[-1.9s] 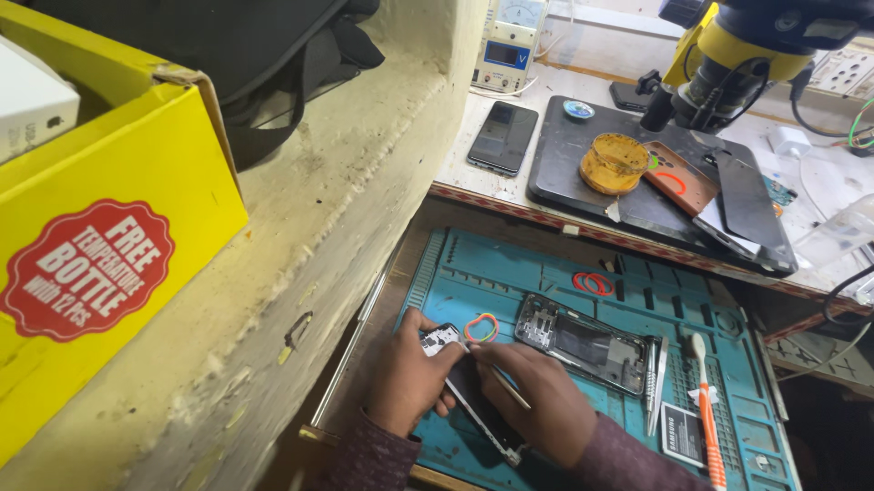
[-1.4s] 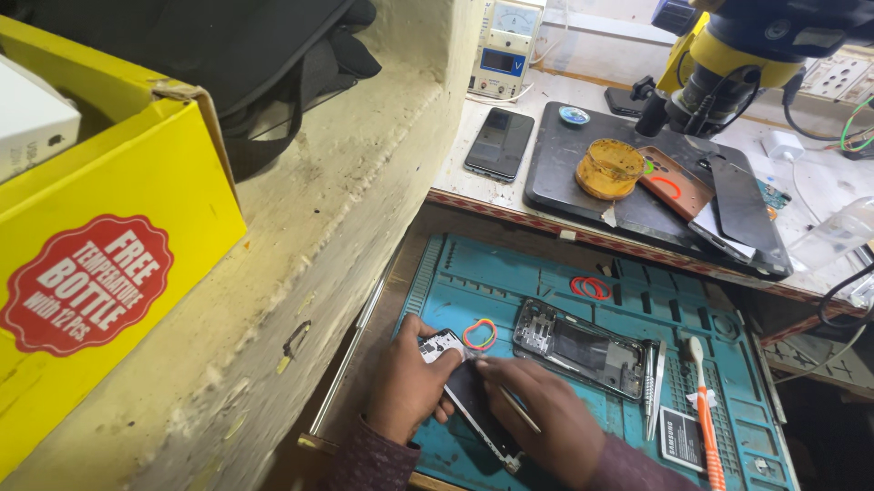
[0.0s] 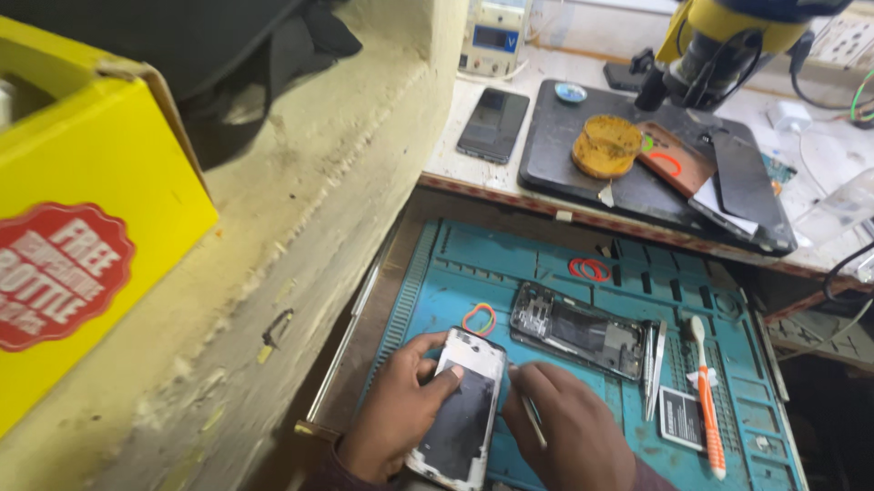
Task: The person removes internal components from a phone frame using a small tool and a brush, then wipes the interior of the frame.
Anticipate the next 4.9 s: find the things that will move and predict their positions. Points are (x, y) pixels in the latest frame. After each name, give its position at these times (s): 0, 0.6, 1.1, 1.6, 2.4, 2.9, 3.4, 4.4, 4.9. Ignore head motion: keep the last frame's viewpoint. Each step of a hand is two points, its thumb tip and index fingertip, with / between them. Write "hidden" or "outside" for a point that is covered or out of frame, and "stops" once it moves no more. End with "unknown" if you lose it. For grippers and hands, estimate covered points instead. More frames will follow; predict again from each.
white and black phone frame: (457, 409) (460, 421) (457, 429) (473, 410) (498, 363) (485, 362) (451, 415) stops
thin metal scraping tool: (530, 413) (537, 460) (569, 441) (579, 383) (541, 307) (568, 331) (582, 439) (578, 430) (576, 425)
left hand: (461, 373)/(455, 339) (466, 385)/(466, 350) (468, 398)/(473, 361) (487, 379)/(493, 328) (506, 329)/(508, 279) (483, 327)/(471, 271) (463, 380)/(468, 346) stops
right hand: (506, 399)/(510, 378) (527, 447)/(523, 408) (544, 420)/(541, 396) (548, 380)/(547, 361) (534, 314)/(555, 307) (547, 322)/(565, 318) (566, 430)/(553, 398) (556, 427)/(547, 403) (555, 427)/(534, 393)

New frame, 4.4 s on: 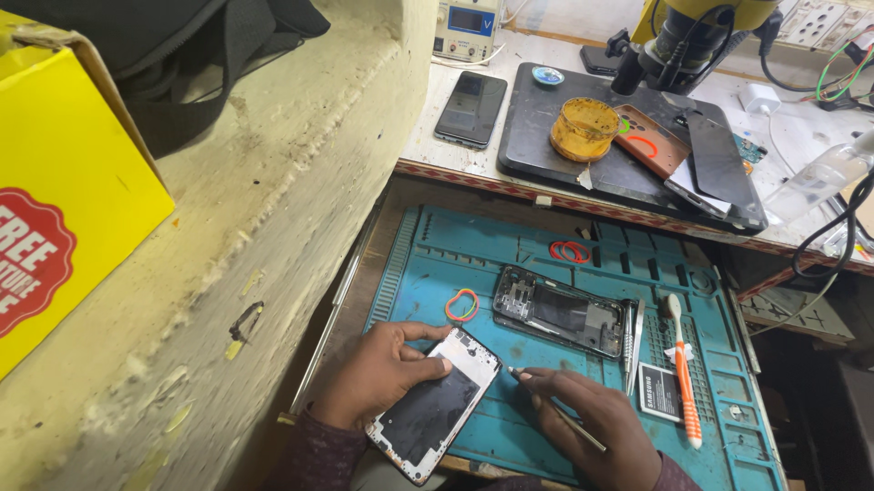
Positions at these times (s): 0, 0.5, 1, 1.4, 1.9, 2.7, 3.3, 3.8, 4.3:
thin metal scraping tool: (561, 412) (559, 408) (540, 398) (537, 398) (550, 409) (521, 389) (547, 409) (521, 392) (556, 398)
right hand: (540, 410)/(530, 387) (538, 410)/(517, 378) (529, 405)/(510, 372) (525, 405)/(505, 370) (534, 412)/(511, 374) (510, 398)/(493, 362) (529, 410)/(508, 371) (513, 398)/(497, 367) (528, 396)/(516, 375)

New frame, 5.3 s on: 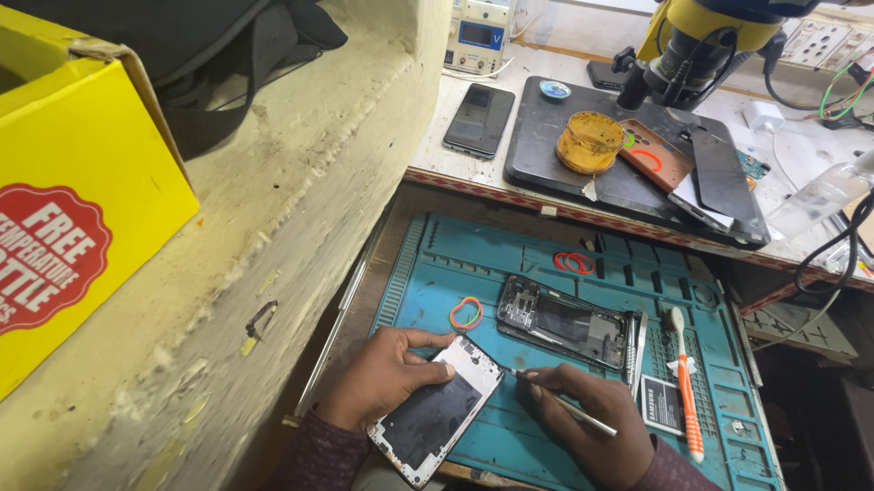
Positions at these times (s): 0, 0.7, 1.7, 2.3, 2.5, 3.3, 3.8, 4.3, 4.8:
thin metal scraping tool: (563, 402) (543, 385) (535, 401) (531, 414) (534, 423) (530, 430) (534, 430) (533, 430) (539, 396)
right hand: (536, 397)/(532, 382) (518, 379)/(514, 367) (511, 396)/(506, 377) (511, 407)/(490, 376) (518, 412)/(491, 379) (521, 410)/(493, 380) (523, 410)/(496, 374) (522, 411)/(493, 371) (513, 395)/(503, 376)

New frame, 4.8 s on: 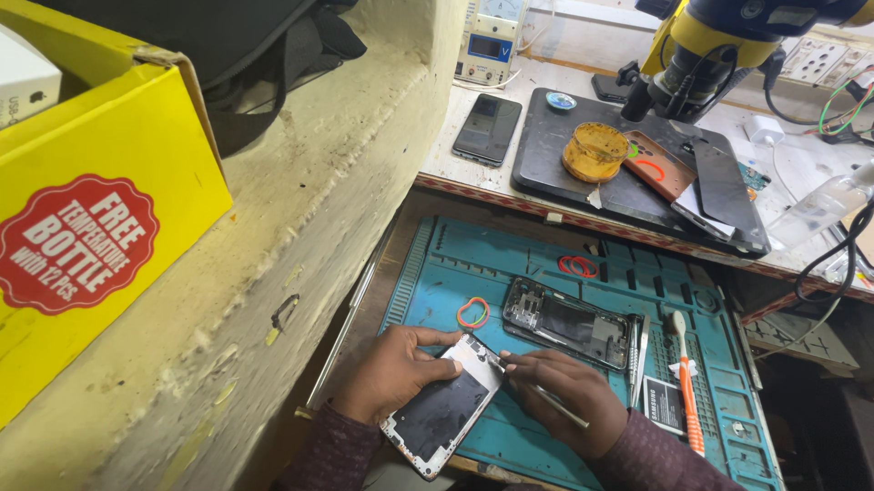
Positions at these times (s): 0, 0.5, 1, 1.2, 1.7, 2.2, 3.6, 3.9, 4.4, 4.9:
white and black phone frame: (444, 404) (442, 406) (447, 403) (455, 405) (473, 406) (480, 408) (447, 410) stops
thin metal scraping tool: (545, 393) (542, 417) (552, 386) (555, 351) (532, 336) (543, 333) (573, 435) (570, 435) (567, 418) (561, 418)
left hand: (458, 371)/(462, 339) (457, 371)/(462, 340) (460, 372)/(466, 338) (470, 374)/(477, 334) (487, 368)/(486, 319) (492, 370)/(491, 318) (463, 376)/(467, 346) stops
right hand: (519, 392)/(510, 373) (524, 405)/(499, 374) (529, 375)/(519, 353) (519, 355)/(512, 328) (515, 348)/(514, 338) (516, 353)/(526, 331) (557, 444)/(536, 411) (558, 444)/(534, 410) (554, 427)/(527, 395) (542, 423)/(515, 392)

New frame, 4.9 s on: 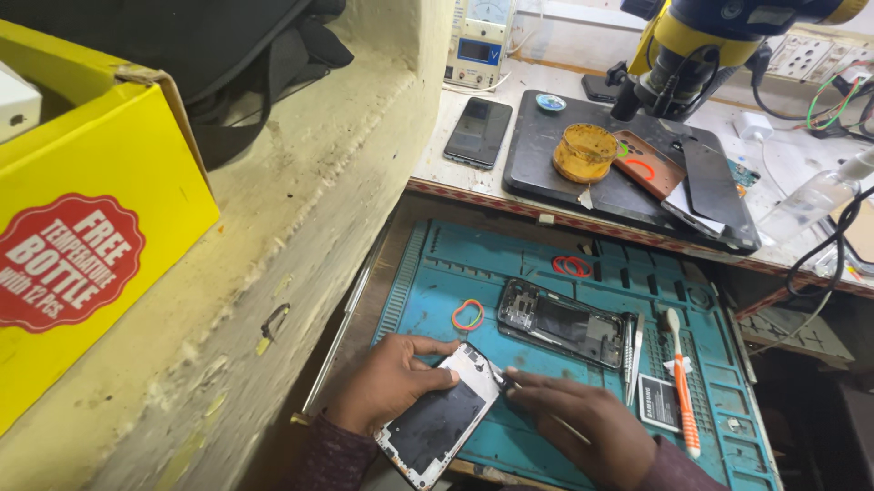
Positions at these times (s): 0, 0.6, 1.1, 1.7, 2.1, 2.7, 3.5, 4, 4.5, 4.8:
white and black phone frame: (440, 415) (441, 416) (444, 417) (440, 416) (439, 415) (440, 417) (437, 414) (446, 411) (462, 411) (466, 413)
thin metal scraping tool: (554, 416) (541, 411) (560, 428) (566, 434) (553, 429) (556, 443) (537, 384) (500, 322) (476, 345) (483, 348)
left hand: (455, 379)/(462, 352) (453, 380)/(461, 351) (454, 379)/(462, 351) (453, 380)/(459, 352) (452, 381)/(459, 351) (452, 381)/(461, 352) (451, 379)/(458, 348) (461, 376)/(466, 334) (472, 372)/(471, 332) (475, 375)/(473, 331)
right hand: (536, 421)/(508, 391) (525, 415)/(500, 387) (545, 430)/(516, 398) (549, 435)/(527, 394) (534, 427)/(515, 387) (535, 433)/(507, 394) (516, 374)/(502, 355) (488, 343)/(490, 326) (490, 348)/(494, 338) (492, 355)/(499, 336)

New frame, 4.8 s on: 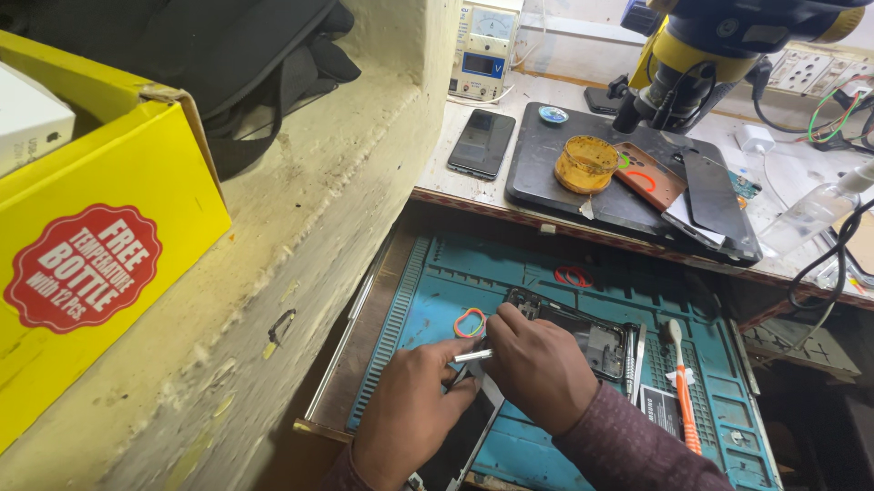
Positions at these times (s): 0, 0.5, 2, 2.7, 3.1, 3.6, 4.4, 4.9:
white and black phone frame: (466, 420) (458, 411) (469, 407) (461, 393) (499, 390) (510, 399) (485, 398) (485, 410)
thin metal scraping tool: (479, 355) (502, 349) (546, 372) (578, 446) stops
orange and white toothbrush: (683, 393) (683, 393) (683, 393) (682, 390) (651, 364) (633, 353) (703, 376) (713, 389)
left hand: (475, 382)/(473, 339) (471, 372)/(465, 320) (484, 370)/(475, 314) (476, 345)/(486, 334) (515, 358)/(515, 317) (521, 374)/(516, 319) (497, 369)/(503, 334) (494, 392)/(483, 329)
right hand: (492, 363)/(498, 345) (504, 356)/(520, 340) (534, 376)/(547, 356) (664, 365)/(691, 370) (629, 378)/(620, 346) (605, 365)/(605, 330) (674, 376)/(683, 369) (549, 411)/(554, 402)

